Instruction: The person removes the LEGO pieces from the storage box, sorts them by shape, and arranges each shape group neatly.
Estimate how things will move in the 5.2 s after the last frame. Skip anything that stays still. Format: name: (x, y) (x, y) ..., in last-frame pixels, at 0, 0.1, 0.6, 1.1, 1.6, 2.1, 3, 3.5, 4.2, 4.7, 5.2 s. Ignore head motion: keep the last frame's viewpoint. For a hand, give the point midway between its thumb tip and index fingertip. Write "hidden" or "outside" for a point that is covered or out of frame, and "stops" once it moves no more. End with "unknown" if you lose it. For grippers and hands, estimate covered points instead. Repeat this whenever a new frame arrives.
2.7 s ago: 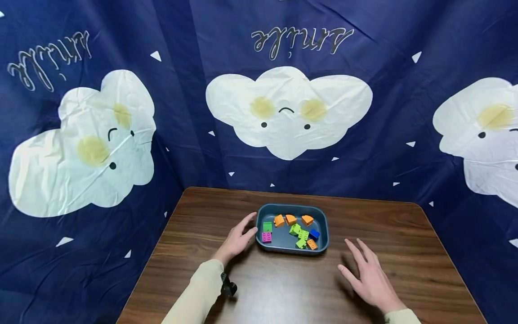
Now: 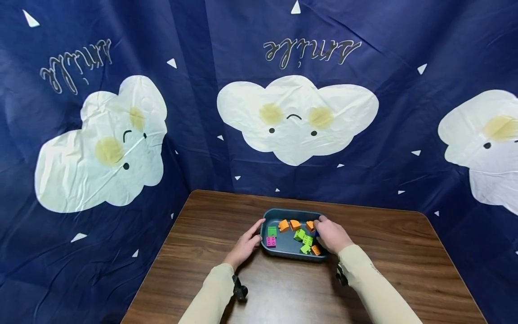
blue LEGO brick: (316, 235) (316, 234) (314, 234) (294, 251) (277, 272) (270, 273) (267, 270) stops
right hand: (310, 234) (310, 234) (303, 234) (283, 253) (266, 275) (259, 275) (259, 273) (258, 273) (259, 272) (276, 266) (308, 237)

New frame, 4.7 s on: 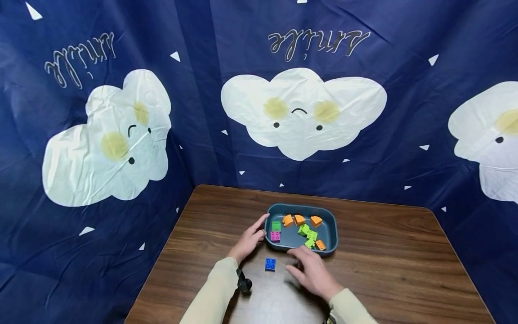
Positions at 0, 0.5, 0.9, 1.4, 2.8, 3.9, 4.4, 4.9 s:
lime green LEGO brick: (312, 235) (312, 235) (312, 235) (311, 234) (310, 236) (294, 274) (292, 270) (287, 267)
right hand: (280, 261) (313, 232) (309, 236) (306, 240) (301, 238) (285, 277) (283, 273) (278, 270)

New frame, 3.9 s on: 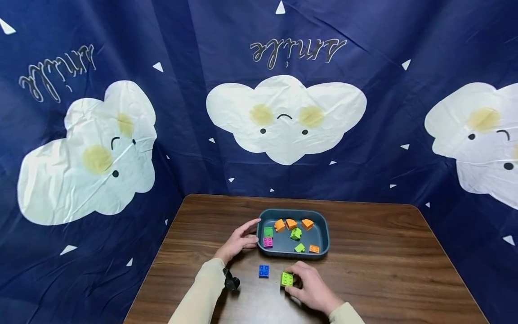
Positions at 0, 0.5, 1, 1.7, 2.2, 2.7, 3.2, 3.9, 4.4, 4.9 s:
lime green LEGO brick: (287, 279) (284, 275) (280, 272) stops
right hand: (277, 282) (276, 279) (271, 276) (268, 274) (268, 274) (269, 275) (269, 275) (271, 274) (283, 269) (297, 247)

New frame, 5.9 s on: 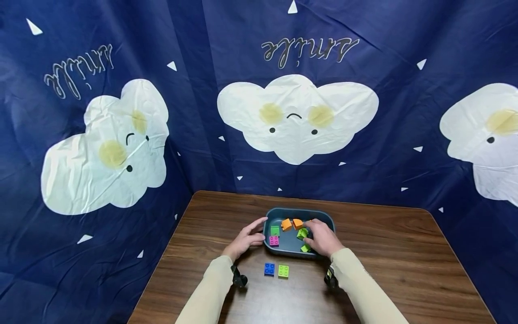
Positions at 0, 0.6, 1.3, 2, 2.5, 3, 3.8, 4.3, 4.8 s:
lime green LEGO brick: (302, 234) (303, 233) (307, 233) (310, 234) (311, 237) (310, 248) (302, 268) (302, 273) (301, 273)
right hand: (296, 235) (295, 236) (298, 233) (300, 235) (299, 239) (299, 250) (291, 270) (292, 277) (291, 275)

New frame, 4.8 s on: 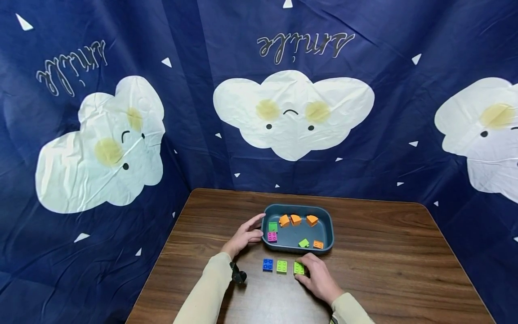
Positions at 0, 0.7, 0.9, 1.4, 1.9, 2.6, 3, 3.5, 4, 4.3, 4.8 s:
right hand: (289, 271) (287, 271) (287, 271) (287, 271) (290, 270) (300, 240) (299, 237) (297, 240) (296, 245) (296, 245) (300, 242)

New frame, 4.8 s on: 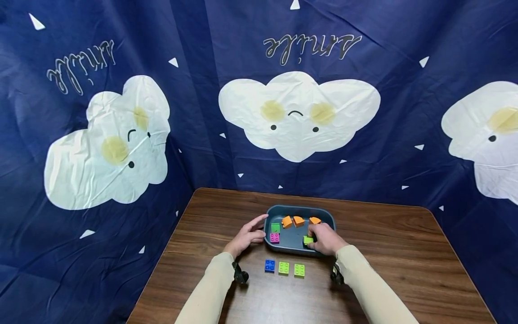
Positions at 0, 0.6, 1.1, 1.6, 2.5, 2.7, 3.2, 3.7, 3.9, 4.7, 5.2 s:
lime green LEGO brick: (308, 240) (312, 236) (313, 235) (315, 240) (318, 264) (317, 267) (317, 270) stops
right hand: (303, 244) (303, 237) (302, 237) (305, 244) (309, 266) (309, 270) (308, 273) stops

